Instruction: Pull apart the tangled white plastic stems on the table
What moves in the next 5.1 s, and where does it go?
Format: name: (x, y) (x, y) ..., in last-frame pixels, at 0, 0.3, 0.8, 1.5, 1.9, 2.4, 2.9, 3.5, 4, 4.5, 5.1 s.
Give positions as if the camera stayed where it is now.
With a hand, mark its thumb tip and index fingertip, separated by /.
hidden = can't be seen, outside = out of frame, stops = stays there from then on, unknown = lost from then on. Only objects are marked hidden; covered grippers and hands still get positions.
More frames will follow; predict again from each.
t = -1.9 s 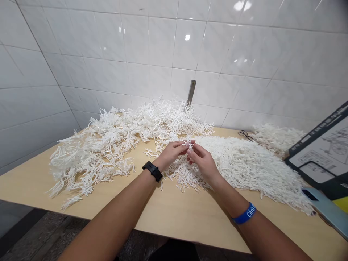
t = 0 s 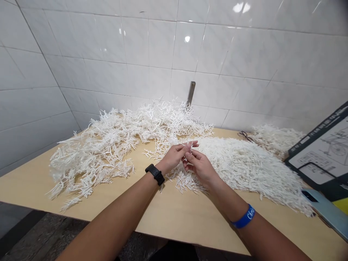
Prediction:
small white plastic sprig: (189, 146) (188, 148) (176, 139) (188, 149) (180, 144) (189, 150) (183, 143) (186, 146) (192, 146) stops
left hand: (193, 145)/(201, 147) (190, 143)/(197, 147) (173, 132)/(182, 132) (190, 143)/(197, 148) (180, 135)/(188, 136) (190, 143)/(196, 147) (183, 137)/(189, 140) (186, 142)/(195, 142) (191, 145)/(200, 145) stops
right hand: (185, 153)/(183, 155) (186, 152)/(190, 162) (189, 158)/(181, 151) (183, 154)/(186, 164) (185, 153)/(183, 164) (186, 152)/(188, 161) (181, 160)/(193, 168) (195, 150)/(191, 143) (194, 149)/(192, 148) (185, 151)/(187, 160) (188, 150)/(186, 161)

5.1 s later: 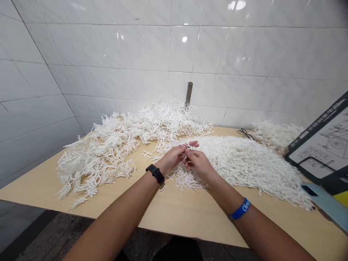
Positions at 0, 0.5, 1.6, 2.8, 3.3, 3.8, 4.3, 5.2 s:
small white plastic sprig: (189, 148) (177, 144) (180, 143) hidden hidden hidden hidden hidden
tangled cluster of white plastic stems: hidden hidden hidden (172, 125) (163, 70) (174, 87) (184, 103) hidden
left hand: (189, 145)/(198, 144) (180, 139)/(182, 145) (182, 138)/(184, 148) (160, 120)/(160, 113) (170, 161)/(164, 160) (153, 122)/(152, 123) unknown
right hand: (186, 149)/(185, 160) (177, 160)/(184, 172) (182, 158)/(185, 167) (183, 115)/(183, 120) (186, 55)/(183, 51) unknown

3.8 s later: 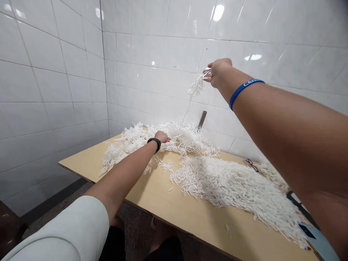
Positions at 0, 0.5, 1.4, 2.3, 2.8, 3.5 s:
tangled cluster of white plastic stems: (194, 115) (199, 126) hidden hidden outside outside

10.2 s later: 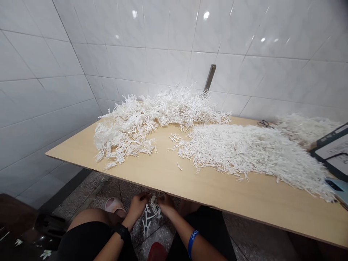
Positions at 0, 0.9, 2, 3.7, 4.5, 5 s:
tangled cluster of white plastic stems: (151, 213) (145, 208) (140, 211) (160, 210) (152, 205) (157, 209)
left hand: (148, 197)/(151, 198) (141, 193)/(144, 194) (138, 194)/(142, 195) (157, 205)/(158, 205) (149, 193)/(150, 196) (154, 198)/(152, 201)

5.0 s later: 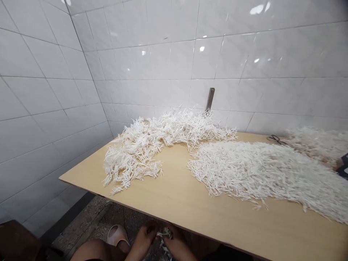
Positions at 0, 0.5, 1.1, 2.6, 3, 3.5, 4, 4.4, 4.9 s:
tangled cluster of white plastic stems: (164, 241) (158, 250) (155, 249) (160, 250) (159, 251) (160, 251) (160, 251) stops
left hand: (160, 227)/(158, 231) (158, 225)/(156, 233) (156, 225)/(156, 229) (156, 233)/(160, 231) (157, 229)/(157, 236) (157, 230)/(158, 237) (154, 235)/(159, 232) stops
right hand: (164, 238)/(161, 225) (159, 237)/(160, 221) (158, 242)/(158, 231) (158, 234)/(158, 228) (158, 237)/(156, 234) (158, 239)/(156, 237) (158, 240)/(156, 236) (157, 242)/(154, 240) (157, 243)/(155, 242)

